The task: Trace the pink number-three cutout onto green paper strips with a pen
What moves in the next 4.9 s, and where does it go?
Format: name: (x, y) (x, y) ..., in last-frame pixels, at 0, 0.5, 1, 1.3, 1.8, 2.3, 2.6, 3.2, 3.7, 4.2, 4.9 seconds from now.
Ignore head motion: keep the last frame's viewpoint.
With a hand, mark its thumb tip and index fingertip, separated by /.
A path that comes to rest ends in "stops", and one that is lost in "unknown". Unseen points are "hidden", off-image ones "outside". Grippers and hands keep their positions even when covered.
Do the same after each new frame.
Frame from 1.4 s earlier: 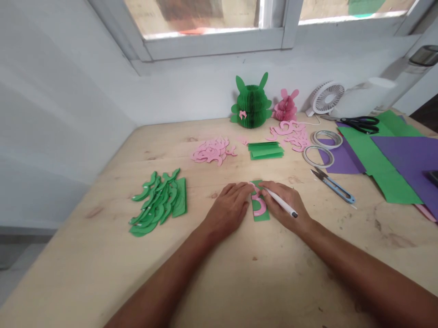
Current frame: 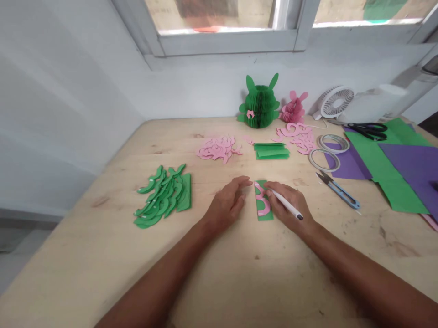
white pen: (285, 203) (285, 203) (286, 204) (286, 203) (301, 186) (298, 190) (297, 190) (293, 191) stops
left hand: (242, 197)/(249, 181) (247, 200)/(259, 195) (252, 205)/(265, 200) stops
right hand: (269, 192)/(261, 190) (268, 193)/(262, 190) (269, 193)/(261, 188) (269, 193)/(261, 188) (277, 183)/(272, 185) (275, 192)/(277, 193) (275, 191)/(276, 193) (271, 194)/(272, 197) stops

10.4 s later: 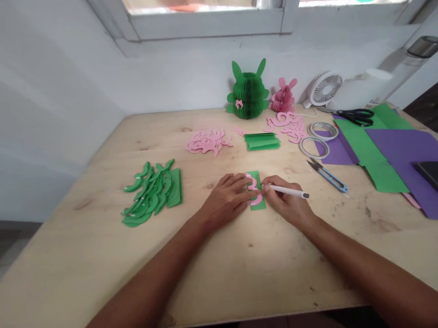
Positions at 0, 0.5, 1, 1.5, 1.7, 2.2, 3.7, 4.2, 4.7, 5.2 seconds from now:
white pen: (287, 190) (293, 181) (293, 197) (284, 203) (283, 204) (282, 202) (283, 204) stops
right hand: (266, 189)/(262, 189) (270, 180)/(267, 180) (266, 198)/(268, 201) (259, 204)/(259, 207) (258, 204)/(258, 208) (257, 205)/(257, 208) (258, 207)/(257, 208) (259, 206)/(257, 208) (260, 206)/(258, 208) (262, 205)/(261, 208)

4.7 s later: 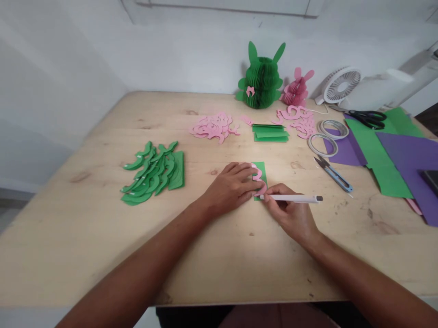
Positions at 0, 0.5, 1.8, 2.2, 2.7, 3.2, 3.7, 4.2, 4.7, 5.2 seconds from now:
white pen: (290, 198) (292, 197) (297, 194) (298, 193) (299, 191) stops
right hand: (266, 197)/(264, 199) (267, 196)/(266, 199) (273, 194)/(273, 196) (274, 193)/(274, 196) (276, 192)/(275, 195) (277, 191)/(277, 194) (277, 190)/(276, 193) stops

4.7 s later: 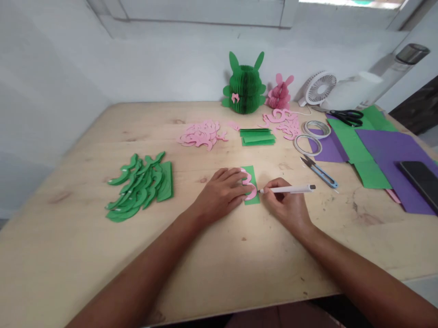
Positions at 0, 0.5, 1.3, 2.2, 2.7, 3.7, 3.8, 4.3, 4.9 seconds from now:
white pen: (287, 189) (287, 189) (286, 188) (284, 196) (281, 195) (281, 195) (280, 195) (278, 197) (285, 191)
right hand: (266, 191)/(266, 194) (265, 190)/(265, 193) (264, 189)/(264, 191) (258, 197)/(258, 197) (257, 198)/(257, 200) (256, 198)/(257, 200) (255, 198)/(256, 201) (252, 200)/(253, 201) (259, 193)/(260, 195)

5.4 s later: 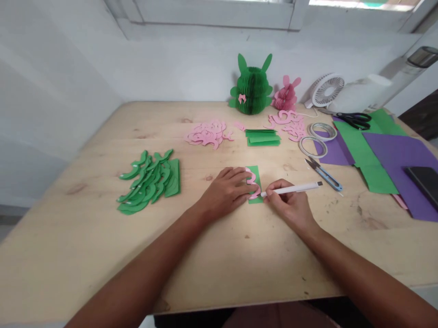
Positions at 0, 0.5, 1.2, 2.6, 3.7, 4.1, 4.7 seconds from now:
white pen: (291, 189) (284, 194) (282, 195) (280, 196) (296, 188) (289, 200) (279, 210)
right hand: (267, 191)/(268, 193) (260, 197)/(260, 200) (258, 198)/(258, 200) (258, 200)/(256, 202) (272, 186)/(269, 186) (269, 189)/(260, 184) (265, 193)/(256, 192)

